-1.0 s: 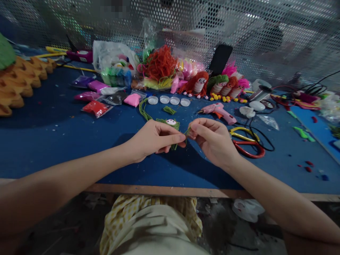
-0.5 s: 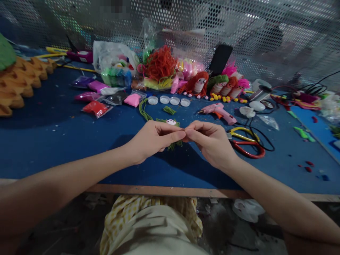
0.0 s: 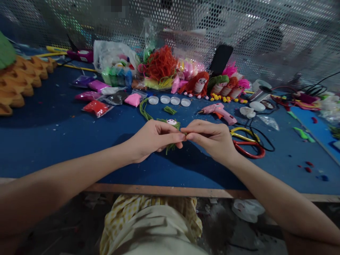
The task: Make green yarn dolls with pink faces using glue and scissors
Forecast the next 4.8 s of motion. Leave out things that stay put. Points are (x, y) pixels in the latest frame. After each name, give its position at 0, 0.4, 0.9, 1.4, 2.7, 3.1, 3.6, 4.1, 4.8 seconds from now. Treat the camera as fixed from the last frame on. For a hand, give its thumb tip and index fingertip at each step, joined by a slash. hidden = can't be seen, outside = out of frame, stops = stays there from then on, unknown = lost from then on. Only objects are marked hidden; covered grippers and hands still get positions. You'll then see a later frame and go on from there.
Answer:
green yarn doll with pink face: (172, 125) (172, 125) (172, 125) (172, 125) (187, 124) (187, 124) (186, 125) (186, 123) (184, 127)
short green yarn strand: (188, 129) (188, 128) (190, 132) (181, 126) (174, 121) hidden hidden hidden hidden
left hand: (188, 142)/(184, 143) (188, 135)/(188, 140) (184, 126)/(187, 124) (181, 130)/(178, 133) (177, 117)/(172, 121) (182, 126)/(174, 122) (185, 132)/(170, 129) (184, 128)/(171, 128) (183, 130)/(169, 129)
right hand: (184, 137)/(182, 131) (195, 118)/(192, 121) (196, 122)/(194, 127) (187, 127)/(185, 128) (184, 128)/(187, 116) (184, 126)/(188, 116) (182, 127)/(193, 118) (184, 128)/(193, 120) (181, 133)/(191, 119)

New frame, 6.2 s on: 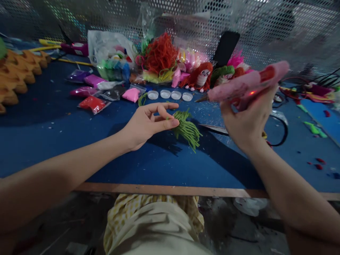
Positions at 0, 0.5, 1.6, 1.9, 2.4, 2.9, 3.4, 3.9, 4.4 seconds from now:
green yarn doll with pink face: (184, 126) (184, 127) (185, 126) (184, 126) (182, 122) (186, 136) (185, 131) (172, 117) (178, 120)
pink hot glue gun: (245, 84) (238, 97) (237, 96) (238, 96) (236, 87) (210, 105) stops
short green yarn strand: hidden hidden hidden hidden hidden hidden hidden (209, 124) (201, 120)
left hand: (181, 123)/(166, 124) (182, 124)/(166, 124) (181, 124)/(165, 123) (181, 123)/(164, 122) (180, 120)/(163, 120) (190, 136)/(175, 134) (188, 137)/(179, 137) (174, 115)/(159, 100) (178, 118)/(162, 99)
right hand: (223, 101)/(248, 80) (219, 110)/(234, 91) (224, 108)/(234, 91) (223, 109)/(237, 87) (223, 105)/(243, 81) (195, 118)/(195, 116) (183, 131)/(178, 134) (205, 109)/(204, 111) (199, 113)/(200, 104)

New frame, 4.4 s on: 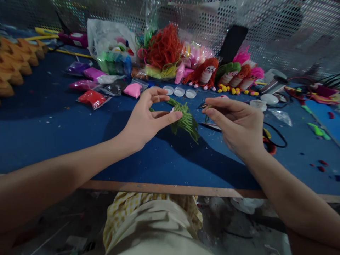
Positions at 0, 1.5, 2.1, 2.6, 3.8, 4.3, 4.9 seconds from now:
green yarn doll with pink face: (182, 118) (191, 128) (191, 129) (191, 128) (190, 127) (190, 127) (190, 121)
short green yarn strand: (207, 118) (196, 117) hidden hidden hidden hidden hidden
left hand: (182, 116)/(166, 95) (189, 127)/(176, 100) (190, 127)/(177, 100) (190, 127)/(177, 100) (189, 128)/(180, 102) stops
right hand: (205, 111)/(206, 101) (197, 121)/(196, 123) (200, 123)/(192, 122) (197, 125)/(194, 126) (194, 127)/(191, 128) (200, 128)/(193, 124) (190, 130)/(193, 131)

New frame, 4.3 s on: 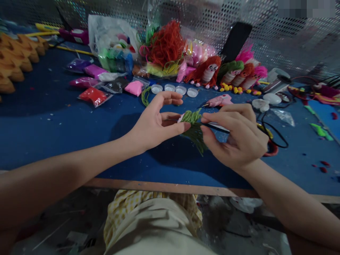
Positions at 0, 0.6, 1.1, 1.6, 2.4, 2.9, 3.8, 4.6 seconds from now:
green yarn doll with pink face: (192, 125) (192, 119) (192, 119) (192, 120) (192, 126) (192, 128) (185, 113) (175, 100)
left hand: (190, 127)/(181, 100) (189, 127)/(180, 99) (189, 127)/(181, 101) (193, 135)/(188, 108) (193, 138)/(186, 109) (193, 140)/(186, 110) (186, 125)/(178, 97) (170, 104)/(161, 79)
right hand: (202, 127)/(196, 122) (192, 129)/(195, 130) (191, 130)/(193, 133) (194, 128)/(195, 131) (198, 127)/(194, 124) (207, 130)/(209, 127) (234, 98)/(238, 105) (217, 103)/(213, 107)

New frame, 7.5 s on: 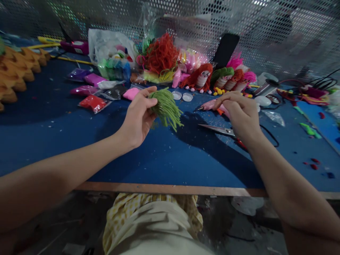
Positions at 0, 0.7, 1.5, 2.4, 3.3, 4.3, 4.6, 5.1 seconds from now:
green yarn doll with pink face: (165, 106) (183, 122) (182, 123) (183, 124) (182, 123) (175, 122) (170, 123) (174, 126)
left hand: (157, 100)/(155, 90) (185, 133)/(177, 104) (184, 136)/(178, 107) (180, 138)/(181, 104) (183, 136)/(180, 104) (174, 116)/(166, 89) (175, 119)/(166, 88) (179, 124)/(166, 92)
right hand: (222, 102)/(213, 111) (196, 126)/(185, 123) (201, 126)/(191, 122) (186, 130)/(188, 133) (189, 127)/(189, 133) (180, 150)/(183, 149) (181, 133)/(186, 142) (172, 147)/(192, 155)

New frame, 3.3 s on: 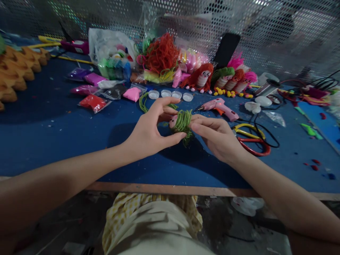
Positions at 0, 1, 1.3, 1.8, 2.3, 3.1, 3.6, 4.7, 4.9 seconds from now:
green yarn doll with pink face: (182, 123) (175, 122) (170, 123) (174, 126) (171, 119) (166, 125) stops
pink hot glue gun: (219, 106) (219, 106) (219, 106) (219, 106) (219, 106) (217, 105) (225, 89) (209, 101) (209, 101)
left hand: (183, 136)/(180, 104) (174, 116)/(166, 89) (175, 119)/(166, 87) (179, 124)/(166, 91) (175, 119)/(163, 91) (164, 116)/(169, 91) (155, 88)/(145, 78) (157, 101)/(153, 88) (157, 102)/(154, 88)
right hand: (189, 128)/(189, 133) (180, 150)/(183, 150) (181, 133)/(186, 142) (172, 147)/(192, 155) (181, 167)/(184, 165) (216, 110)/(222, 113) (225, 100)/(230, 92) (209, 108)/(199, 105) (209, 108)/(200, 107)

